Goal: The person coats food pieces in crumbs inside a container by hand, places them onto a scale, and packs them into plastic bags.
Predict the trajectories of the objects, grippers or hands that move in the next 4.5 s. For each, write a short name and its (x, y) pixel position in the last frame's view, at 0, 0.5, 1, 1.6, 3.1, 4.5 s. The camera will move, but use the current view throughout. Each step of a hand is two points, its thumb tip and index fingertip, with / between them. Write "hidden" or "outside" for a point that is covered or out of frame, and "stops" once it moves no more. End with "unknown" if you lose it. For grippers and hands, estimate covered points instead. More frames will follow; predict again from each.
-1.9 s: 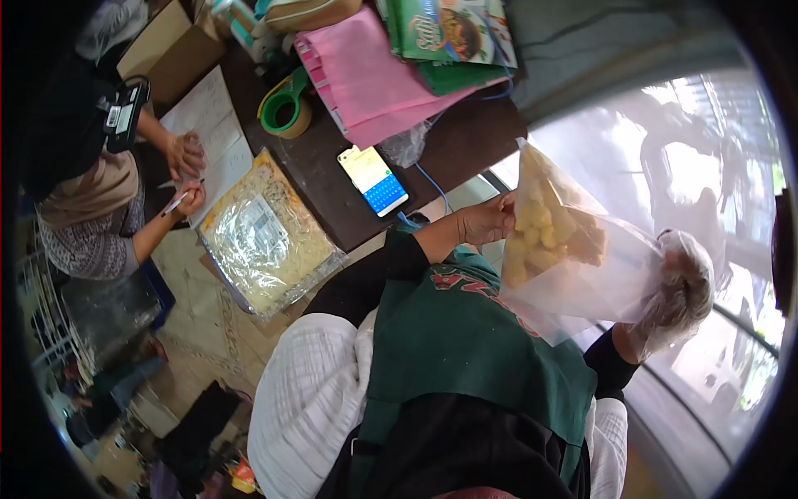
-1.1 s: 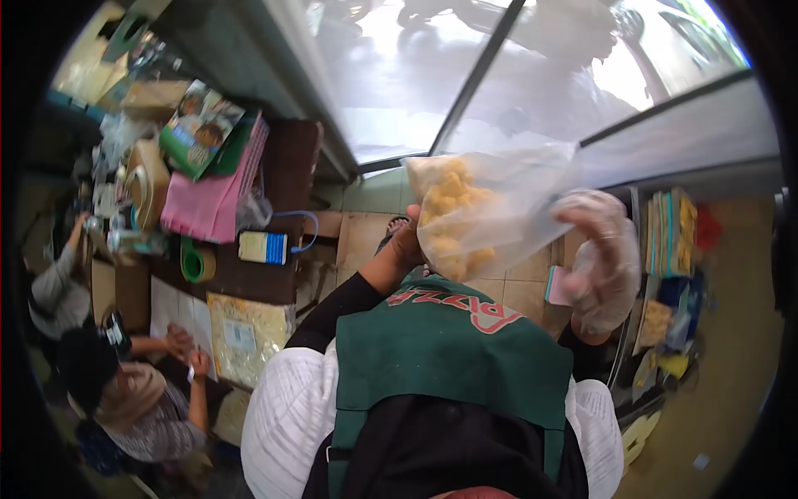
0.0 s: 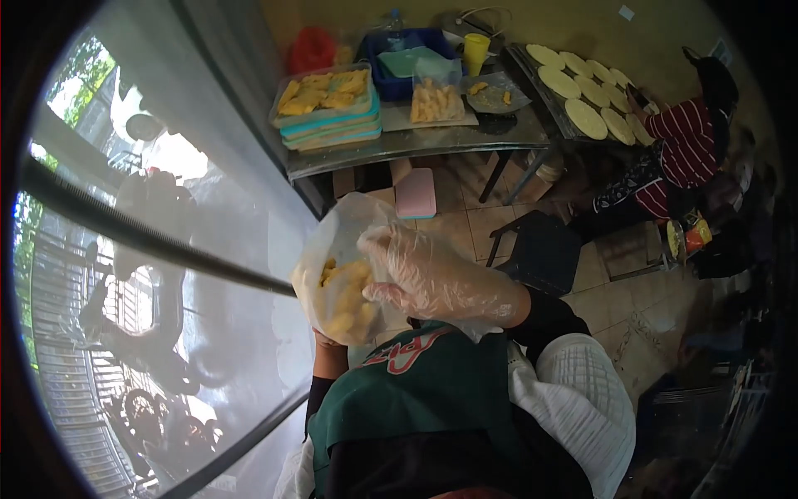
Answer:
clear plastic bag of breaded pieces: (343, 272) (414, 117) (426, 87) (399, 91) (423, 78) (434, 76)
long breaded strip: (478, 89) (478, 89) (478, 89) (473, 91) (466, 24) hidden
left hand: (329, 313)/(335, 256) (375, 149)/(395, 137) (393, 80)/(416, 75) (394, 92)/(399, 90) (386, 84)/(395, 83) (391, 76)/(411, 75)
right hand: (374, 289)/(368, 248) (450, 130)/(436, 109) (459, 45)/(445, 35) (481, 80)/(476, 78) (465, 9)/(464, 8) (442, 53)/(423, 44)

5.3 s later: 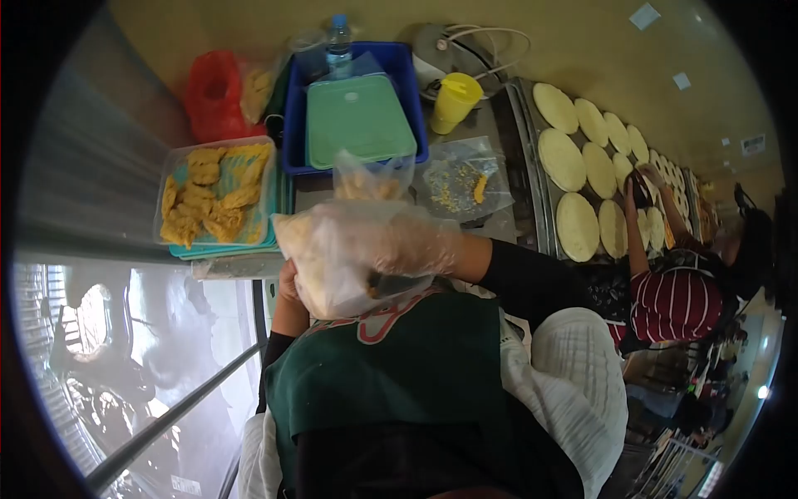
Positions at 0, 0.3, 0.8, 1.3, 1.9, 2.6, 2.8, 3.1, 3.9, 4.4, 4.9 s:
clear plastic bag of breaded pieces: (339, 262) (340, 246) (336, 262) (340, 228) (333, 237) (320, 241) (327, 207) (333, 91) (393, 32) (390, 48) (386, 61)
small breaded strip: (480, 188) (468, 190) (434, 195) (359, 208) hidden hidden hidden hidden hidden hidden hidden
left hand: (292, 258)/(324, 227) (265, 264)/(311, 219) (264, 267)/(307, 229) (257, 252)/(308, 209) (272, 276)/(293, 228) (248, 254)/(295, 219) (249, 212)/(297, 179) (280, 104)/(336, 87) (410, 127)/(407, 110) (399, 142)/(392, 131) (395, 129)/(398, 119)
right hand: (349, 259)/(325, 244) (466, 147)/(455, 132) (471, 190)/(475, 190) (394, 192)/(365, 178) (307, 253)/(296, 240) (294, 278)/(271, 226) (343, 240)/(337, 207) (381, 34)/(379, 28) outside (402, 9)/(399, 7) (410, 47)/(409, 43)

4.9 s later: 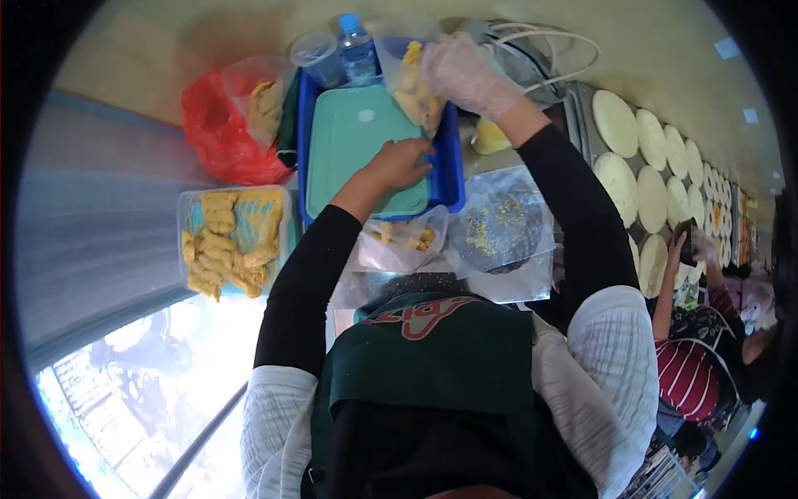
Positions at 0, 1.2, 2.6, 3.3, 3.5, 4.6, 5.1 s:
short breaded piece: hidden (227, 244) hidden hidden (491, 228) stops
long breaded piece: (264, 243) (264, 243) (264, 249) (237, 252) (236, 251) (240, 230) (521, 227)
left hand: (428, 170)/(432, 154) (261, 344)/(261, 338) (300, 365)/(297, 356) (299, 365)/(294, 356) (299, 362)/(294, 353) (279, 343)/(276, 334) (298, 329)/(297, 321)
right hand: (444, 70)/(443, 63) (231, 253)/(233, 240) (267, 246)/(261, 241) (219, 253)/(211, 252) (217, 247)/(211, 251) (226, 214)/(225, 211) (523, 214)/(520, 200)

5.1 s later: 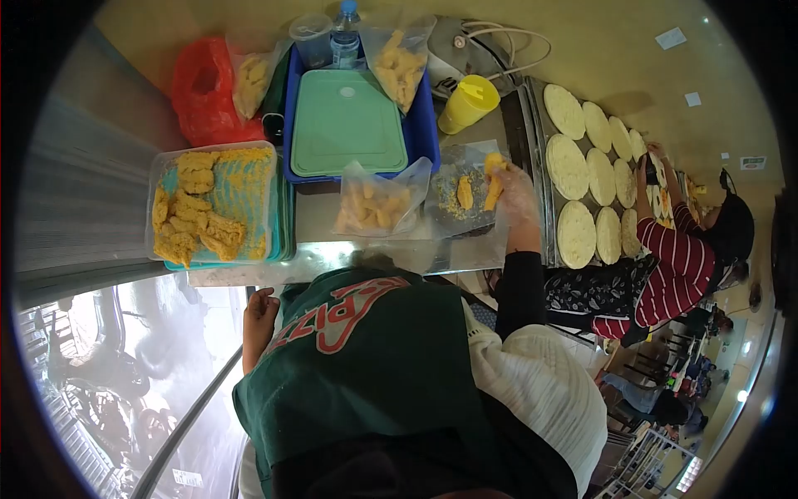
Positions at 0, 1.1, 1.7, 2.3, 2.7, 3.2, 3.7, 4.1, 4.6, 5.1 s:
long breaded piece: (494, 181) (474, 190) stops
thick breaded strip: hidden hidden hidden hidden hidden hidden hidden hidden (169, 202) (201, 197)
left hand: (274, 300)/(272, 293) (287, 316)/(282, 306) (259, 338)/(254, 329) (243, 331)/(237, 322) (232, 342)/(225, 333) (257, 408)/(254, 406) (269, 419)/(266, 416) (211, 385)/(215, 381) (179, 203)/(191, 207) (187, 193)/(207, 194)
right hand: (495, 167)/(490, 160) (485, 160)/(493, 156) (217, 235)/(224, 219) (209, 202)/(214, 194) (168, 239)/(172, 231) (171, 213)/(175, 203) (172, 203)/(179, 190) (184, 177)/(193, 165) (177, 185)/(186, 183) (198, 173)/(209, 180)

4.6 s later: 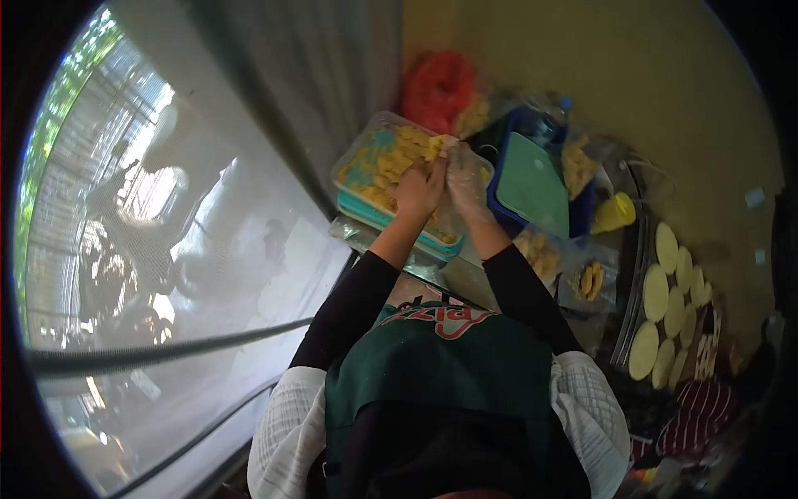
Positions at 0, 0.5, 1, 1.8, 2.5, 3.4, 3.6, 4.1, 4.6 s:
thick breaded strip: (436, 148) (453, 165) (536, 212) (616, 269) (602, 273) (595, 278) stops
left hand: (441, 155)/(429, 167) (443, 154)/(444, 168) (440, 153)/(439, 161) (488, 214)/(480, 217) (474, 254)/(466, 257) (398, 247)/(397, 246) (367, 231)/(368, 232) (362, 193)/(363, 191) (367, 198)/(362, 192)
right hand: (455, 143)/(446, 147) (460, 148)/(453, 159) (452, 157)/(447, 155) (598, 270)/(603, 264) (598, 276)/(601, 277) (479, 193)/(481, 181) (442, 193)/(446, 189) (435, 202)/(446, 192) (434, 208)/(444, 197)

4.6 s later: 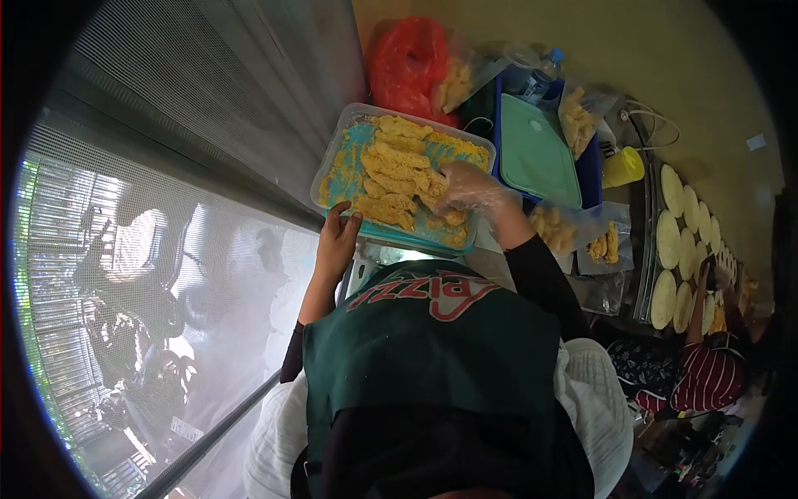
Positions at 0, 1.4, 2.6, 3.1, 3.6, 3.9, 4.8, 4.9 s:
thin breaded strip: hidden hidden (408, 158) (416, 157) (629, 207) (608, 235) hidden hidden
clump of breaded strips: (400, 135) (406, 142) (390, 149) (390, 145) (375, 145) (386, 145) (641, 221) (643, 224)
left hand: (358, 216)/(349, 207) (361, 222)/(340, 200) (396, 149)/(398, 150) (387, 144)/(385, 145) (365, 138)/(370, 136) (374, 139)/(377, 138) (639, 220)/(628, 220) (641, 223)/(630, 222)
right hand: (437, 211)/(445, 192) (412, 126)/(407, 117) (412, 117)/(416, 136) (418, 120)/(400, 132) (641, 204)/(636, 185) (615, 230)/(618, 232) (660, 213)/(644, 212) (660, 219)/(648, 218)

